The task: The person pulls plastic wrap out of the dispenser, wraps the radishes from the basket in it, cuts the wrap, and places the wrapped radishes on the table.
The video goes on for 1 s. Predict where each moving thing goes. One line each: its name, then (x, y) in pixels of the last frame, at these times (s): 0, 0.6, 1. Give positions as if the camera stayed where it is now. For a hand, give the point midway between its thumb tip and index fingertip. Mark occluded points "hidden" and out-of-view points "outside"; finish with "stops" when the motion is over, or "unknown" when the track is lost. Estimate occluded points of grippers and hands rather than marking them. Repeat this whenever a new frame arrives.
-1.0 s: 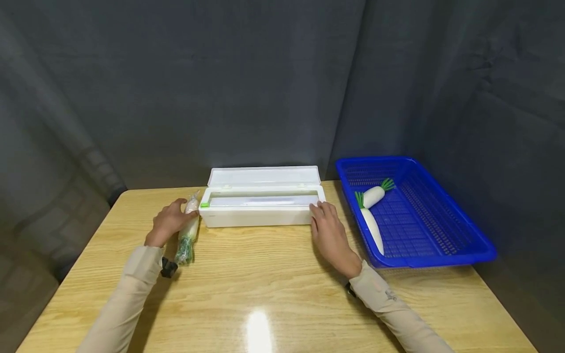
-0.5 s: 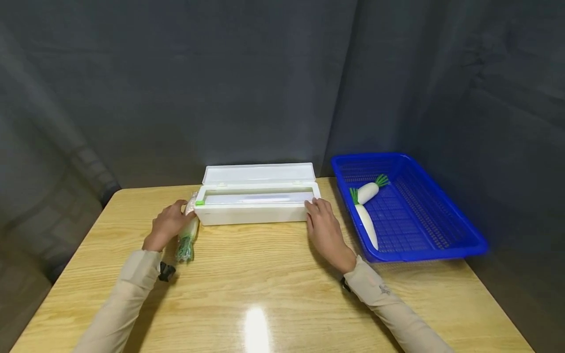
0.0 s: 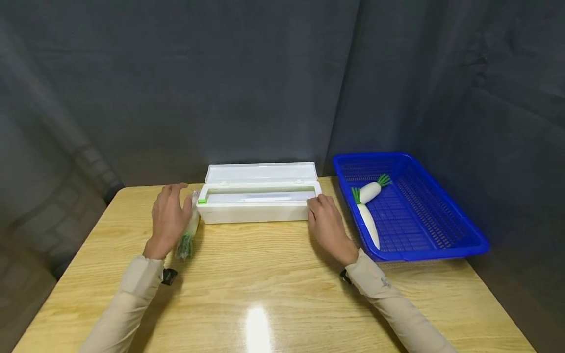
left hand: (192, 191) (219, 203) (220, 205)

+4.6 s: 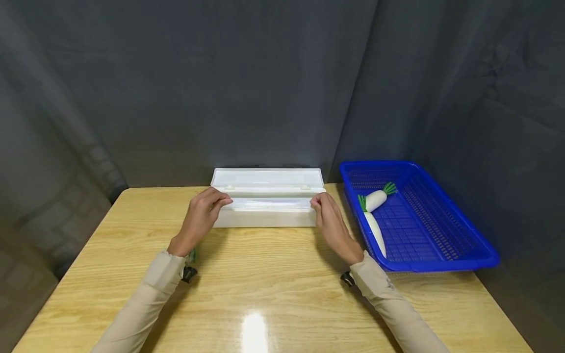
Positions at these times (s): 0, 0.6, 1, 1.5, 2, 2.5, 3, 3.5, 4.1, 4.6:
sheet of clear plastic wrap: (271, 203) (271, 204) (271, 204) (271, 204) (271, 206) (271, 207) (270, 208) (271, 209) (270, 214) (269, 216)
left hand: (231, 203) (230, 203) (228, 202) (226, 205) (225, 209) (224, 212) (221, 215) (219, 214) (216, 224) (213, 230)
right hand: (316, 204) (318, 205) (319, 205) (322, 206) (322, 212) (324, 215) (325, 219) (328, 219) (331, 225) (333, 232)

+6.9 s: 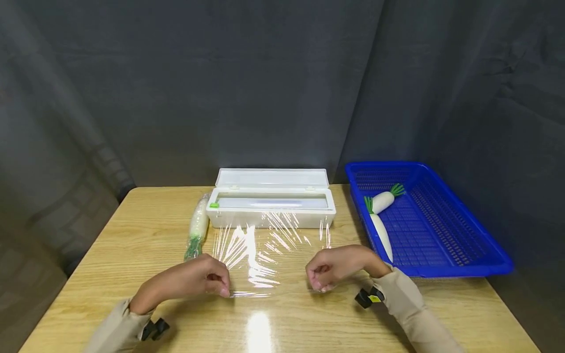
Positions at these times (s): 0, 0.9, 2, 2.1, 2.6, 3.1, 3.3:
left hand: (228, 300) (229, 302) (230, 303) (230, 304) (237, 292) (235, 257) unknown
right hand: (321, 292) (321, 298) (319, 297) (318, 297) (316, 271) (339, 226) unknown

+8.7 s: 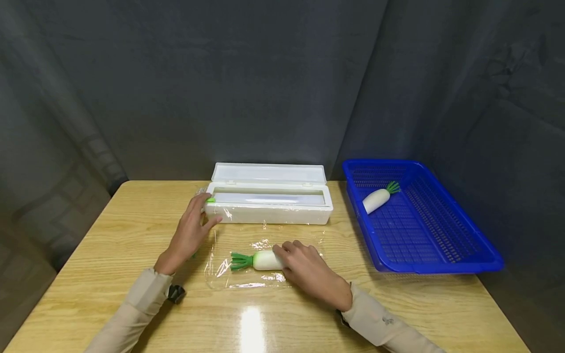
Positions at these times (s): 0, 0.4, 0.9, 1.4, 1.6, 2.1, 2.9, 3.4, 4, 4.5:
sheet of clear plastic wrap: (267, 249) (267, 249) (267, 249) (267, 249) (268, 247) (268, 245) (268, 245) (268, 244) (269, 241) (269, 237)
left hand: (216, 208) (215, 207) (215, 203) (215, 202) (215, 202) (214, 206) (232, 291) (224, 288) (220, 270) (222, 251)
right hand: (284, 262) (282, 263) (282, 261) (286, 278) (291, 285) (303, 283) (304, 283) (308, 279) (316, 263) (311, 256)

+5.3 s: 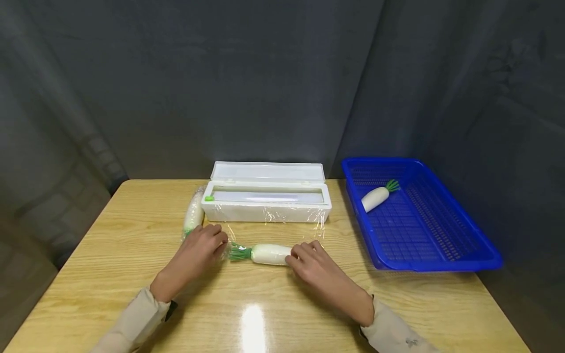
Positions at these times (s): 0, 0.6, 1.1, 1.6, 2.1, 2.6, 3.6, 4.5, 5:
long white radish with green leaves: (269, 254) (269, 252) (270, 245) (269, 243) (269, 244) (269, 246) (267, 238) (270, 231) (272, 230)
sheet of clear plastic wrap: (267, 236) (267, 235) (267, 228) (267, 228) (266, 228) (267, 229) (267, 224) (268, 219) (268, 219)
left hand: (225, 247) (239, 237) (250, 247) (245, 244) (246, 243) (245, 245) (248, 238) (259, 232) (266, 234)
right hand: (297, 263) (295, 256) (295, 249) (292, 244) (290, 244) (288, 251) (288, 235) (286, 231) (292, 234)

